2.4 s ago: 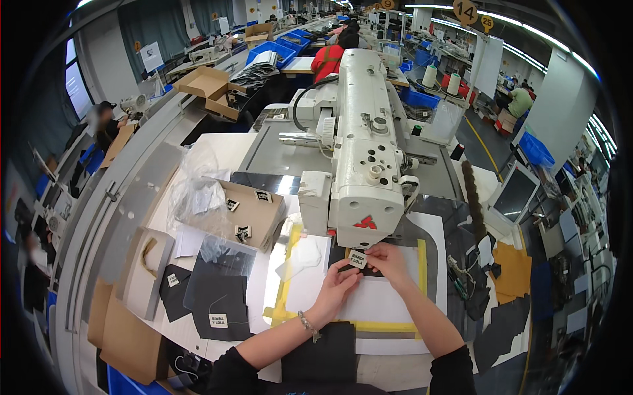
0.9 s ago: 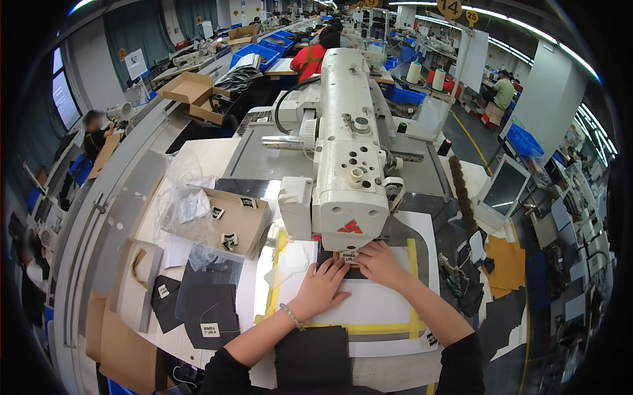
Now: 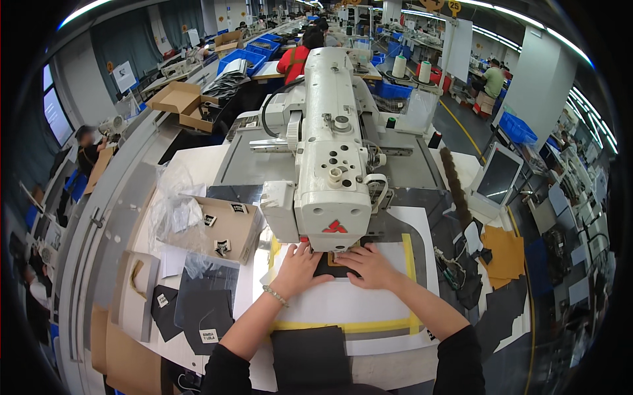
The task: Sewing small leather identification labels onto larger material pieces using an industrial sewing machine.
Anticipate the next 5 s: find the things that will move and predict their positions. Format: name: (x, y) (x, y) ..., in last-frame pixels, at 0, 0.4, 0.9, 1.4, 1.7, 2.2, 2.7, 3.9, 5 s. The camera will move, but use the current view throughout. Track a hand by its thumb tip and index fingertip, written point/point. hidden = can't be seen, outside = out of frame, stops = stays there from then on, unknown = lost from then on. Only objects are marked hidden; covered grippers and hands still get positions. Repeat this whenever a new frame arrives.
left hand: (332, 278)/(319, 248) (328, 270)/(319, 248) (315, 259)/(317, 249) (311, 251)/(310, 243) (309, 251)/(310, 242) (311, 255)/(311, 246) (315, 274)/(323, 261) (316, 269)/(327, 261) (311, 259)/(324, 253)
right hand: (349, 275)/(338, 259) (350, 275)/(338, 260) (353, 276)/(339, 262) (351, 267)/(339, 251) (352, 267)/(342, 252) (361, 274)/(355, 264) (345, 284)/(340, 271) (342, 281)/(339, 270) (349, 265)/(350, 261)

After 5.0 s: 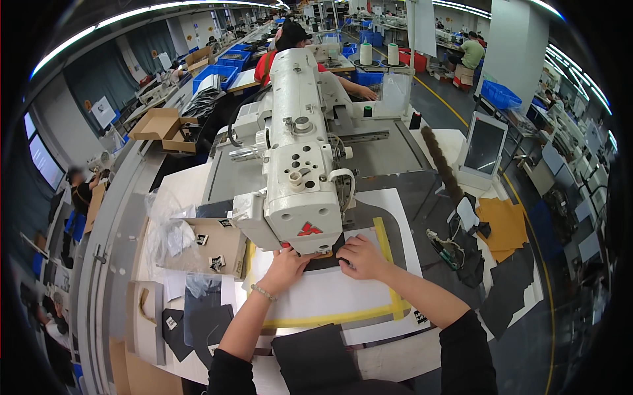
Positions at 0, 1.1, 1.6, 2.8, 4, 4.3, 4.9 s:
white logo label: hidden (331, 254) (332, 254) (326, 324) (244, 341) (221, 343) (217, 345)
dark leather panel: (320, 261) (330, 261) (332, 262) (308, 324) (293, 308) (213, 333) (207, 328)
green thread snips: (438, 243) (438, 243) (438, 243) (398, 264) (369, 273) (413, 256) (418, 248)
left hand: (304, 262)/(316, 254) (306, 278)/(309, 273) (312, 274)/(318, 270) (333, 355)/(345, 344) (292, 319)/(292, 308) (198, 359)/(200, 352) (267, 288)/(260, 286)
right hand: (342, 263)/(342, 258) (364, 269)/(359, 265) (357, 272)/(357, 259) (405, 271)/(408, 266) (377, 280)/(367, 266) (417, 265)/(415, 247) (426, 250)/(427, 234)

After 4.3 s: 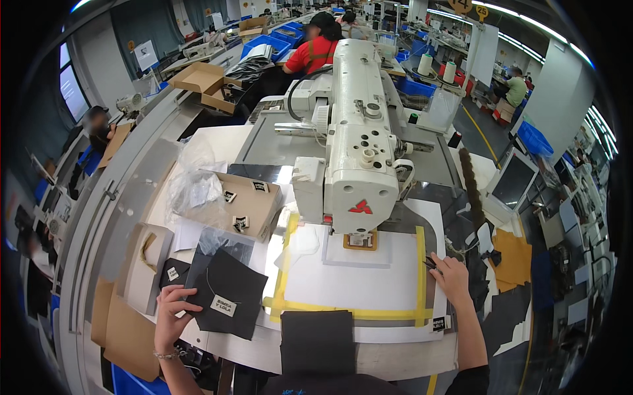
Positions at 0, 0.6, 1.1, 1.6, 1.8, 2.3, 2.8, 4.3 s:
green thread snips: (431, 264) (437, 257) (444, 251) stops
left hand: (195, 318)/(200, 310) (284, 261)/(278, 257) (274, 264)/(273, 260) (269, 270)/(274, 264) (280, 267)/(284, 261) (290, 269)/(292, 263) (327, 261)/(331, 259) (350, 279)/(353, 255)
right hand: (431, 274)/(433, 256) (441, 262)/(446, 247) (480, 204)/(498, 199) (493, 206)/(508, 200) (493, 208)/(511, 202) (493, 217)/(509, 213) (459, 222)/(457, 214) (367, 276)/(365, 256)

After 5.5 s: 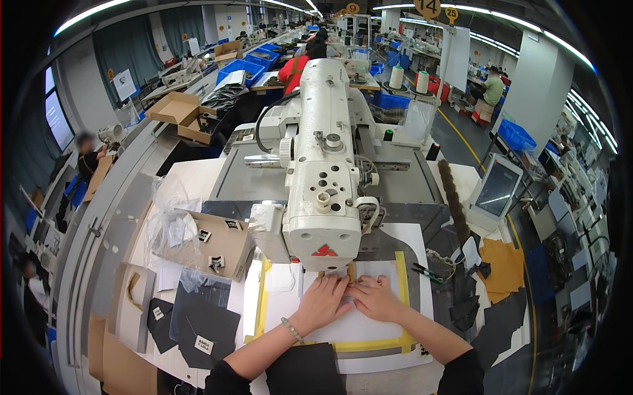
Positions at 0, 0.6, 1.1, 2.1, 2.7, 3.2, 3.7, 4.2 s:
dark leather panel: (304, 369) (304, 369) (305, 371) (308, 374) (307, 376) (369, 319) (392, 305) (385, 306)
left hand: (350, 305)/(346, 277) (341, 302)/(348, 281) (304, 339)/(315, 335) (316, 360)/(316, 345) (313, 360)/(319, 351) (355, 356)/(362, 326) (373, 325)/(390, 307) (346, 329)/(354, 324)
right hand: (355, 303)/(347, 292) (400, 272)/(398, 266) (483, 226)/(497, 216) (344, 375)/(342, 362) (338, 366)/(336, 359) (386, 322)/(397, 298) (401, 320)/(417, 293) (396, 329)/(414, 293)

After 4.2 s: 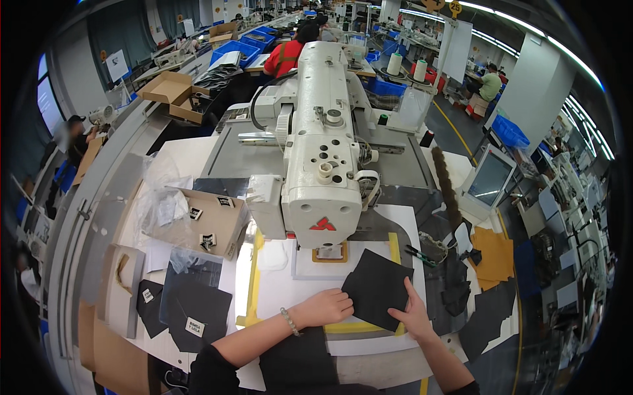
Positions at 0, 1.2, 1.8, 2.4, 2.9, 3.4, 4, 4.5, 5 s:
dark leather panel: (378, 288) (329, 258) stops
black-backed logo label: hidden hidden hidden hidden hidden hidden hidden (418, 329) (402, 332)
black-backed logo label: (421, 330) (421, 330) (421, 330) (421, 330) (421, 330) (421, 330) (421, 330) (421, 330) (406, 332)
left hand: (339, 311)/(347, 306) (301, 279)/(306, 268) (301, 282)/(310, 269) (299, 282)/(297, 270) (300, 283)/(295, 276) (299, 283)/(298, 279) (292, 289)/(300, 276) (288, 286)/(297, 274) (297, 290)/(304, 277)
right hand: (389, 312)/(407, 276) (357, 267)/(354, 263) (358, 266)/(355, 262) (363, 275)/(360, 267) (364, 279)/(361, 274) (365, 284)/(361, 278) (365, 286)/(358, 276) (415, 330)/(416, 310) (406, 329)/(411, 324)

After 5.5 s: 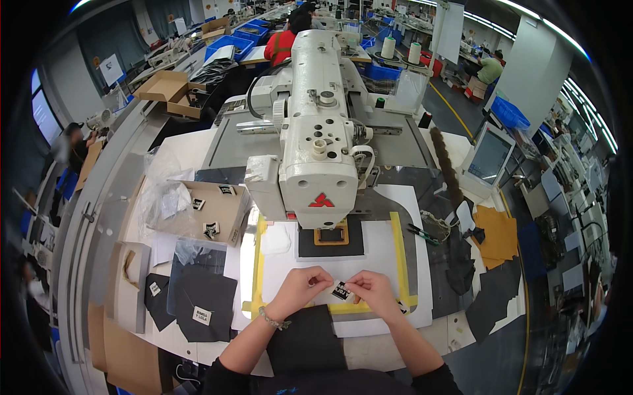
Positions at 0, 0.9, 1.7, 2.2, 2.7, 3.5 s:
white logo label: (342, 290) (348, 264) (333, 234) (334, 233) (335, 233) (328, 236)
left hand: (330, 286)/(331, 277) (335, 269)/(330, 262) (331, 268)/(328, 246) (339, 267)/(333, 244) (342, 265)/(331, 236) (324, 262)/(312, 229)
right hand: (346, 286)/(348, 286) (347, 266)/(346, 253) (335, 236)/(337, 233) (334, 236)/(338, 236) (349, 252)/(343, 241) (338, 254)/(329, 240)

